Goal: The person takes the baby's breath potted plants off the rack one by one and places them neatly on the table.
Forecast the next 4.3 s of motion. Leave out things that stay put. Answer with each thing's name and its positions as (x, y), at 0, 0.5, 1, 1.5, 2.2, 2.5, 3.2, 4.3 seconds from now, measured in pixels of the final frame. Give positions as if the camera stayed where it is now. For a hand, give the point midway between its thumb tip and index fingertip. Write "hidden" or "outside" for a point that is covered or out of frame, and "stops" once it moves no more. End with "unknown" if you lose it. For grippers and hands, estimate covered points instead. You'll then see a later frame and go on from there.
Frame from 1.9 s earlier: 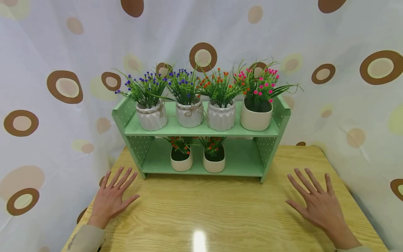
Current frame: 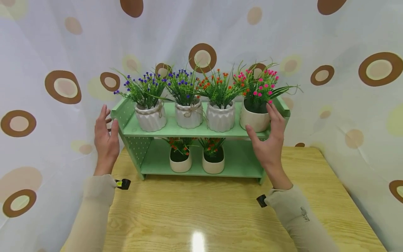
pink flowers in smooth cream pot: (256, 109) (254, 108) (253, 108) (253, 108) (254, 111) (255, 113) (261, 123) (279, 161)
right hand: (260, 116) (258, 111) (257, 112) (257, 113) (258, 117) (260, 120) (268, 133) (288, 172)

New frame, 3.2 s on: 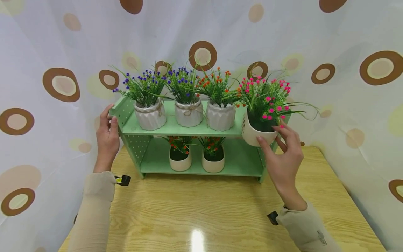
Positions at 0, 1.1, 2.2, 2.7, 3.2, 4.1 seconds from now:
pink flowers in smooth cream pot: (261, 122) (279, 160) (307, 155) (307, 147) (297, 144) (286, 154)
right hand: (269, 132) (288, 171) (313, 168) (312, 160) (302, 156) (290, 162)

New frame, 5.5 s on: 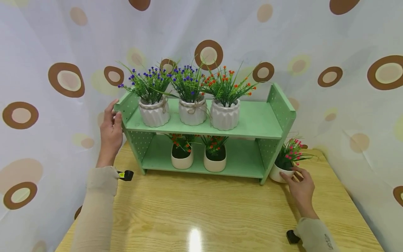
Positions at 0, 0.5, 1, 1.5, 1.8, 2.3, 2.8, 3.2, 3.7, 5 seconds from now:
orange flowers in ribbed white pot: (225, 105) (225, 105) (225, 105) (225, 105) (225, 105) (225, 105) (225, 105) (225, 104) (227, 106) (251, 127)
right hand: (288, 169) (287, 170) (286, 169) (290, 169) (290, 167) (265, 140) (237, 109) (232, 108) (235, 109) (257, 134)

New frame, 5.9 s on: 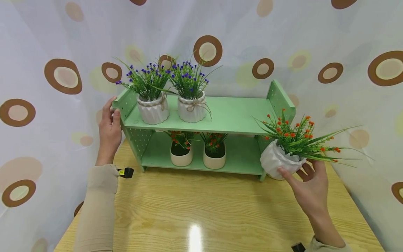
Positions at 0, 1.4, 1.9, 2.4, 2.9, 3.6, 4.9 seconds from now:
orange flowers in ribbed white pot: (286, 151) (330, 148) (321, 157) (314, 161) (311, 163) stops
right hand: (293, 156) (332, 154) (324, 160) (317, 163) (315, 164) (312, 164) (321, 165)

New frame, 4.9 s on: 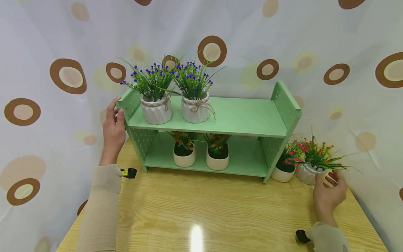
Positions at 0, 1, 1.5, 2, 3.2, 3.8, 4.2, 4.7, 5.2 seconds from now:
purple flowers in ribbed white pot with twine: (195, 97) (195, 97) (194, 98) (194, 98) (211, 104) (224, 115) (236, 124) (252, 138) (266, 149)
right hand: (326, 168) (232, 112) (207, 97) (203, 99) (218, 103) (234, 113) (247, 124) (263, 136) (275, 151)

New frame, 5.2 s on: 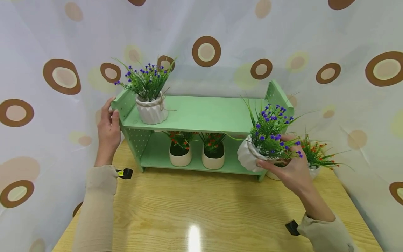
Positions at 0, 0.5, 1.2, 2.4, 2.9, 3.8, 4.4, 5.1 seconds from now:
purple flowers in ribbed white pot with twine: (261, 147) (276, 156) (293, 171) (294, 187) (293, 189) (287, 192) stops
right hand: (269, 149) (283, 158) (298, 167) (297, 183) (301, 186) (292, 188) (285, 191) (284, 191)

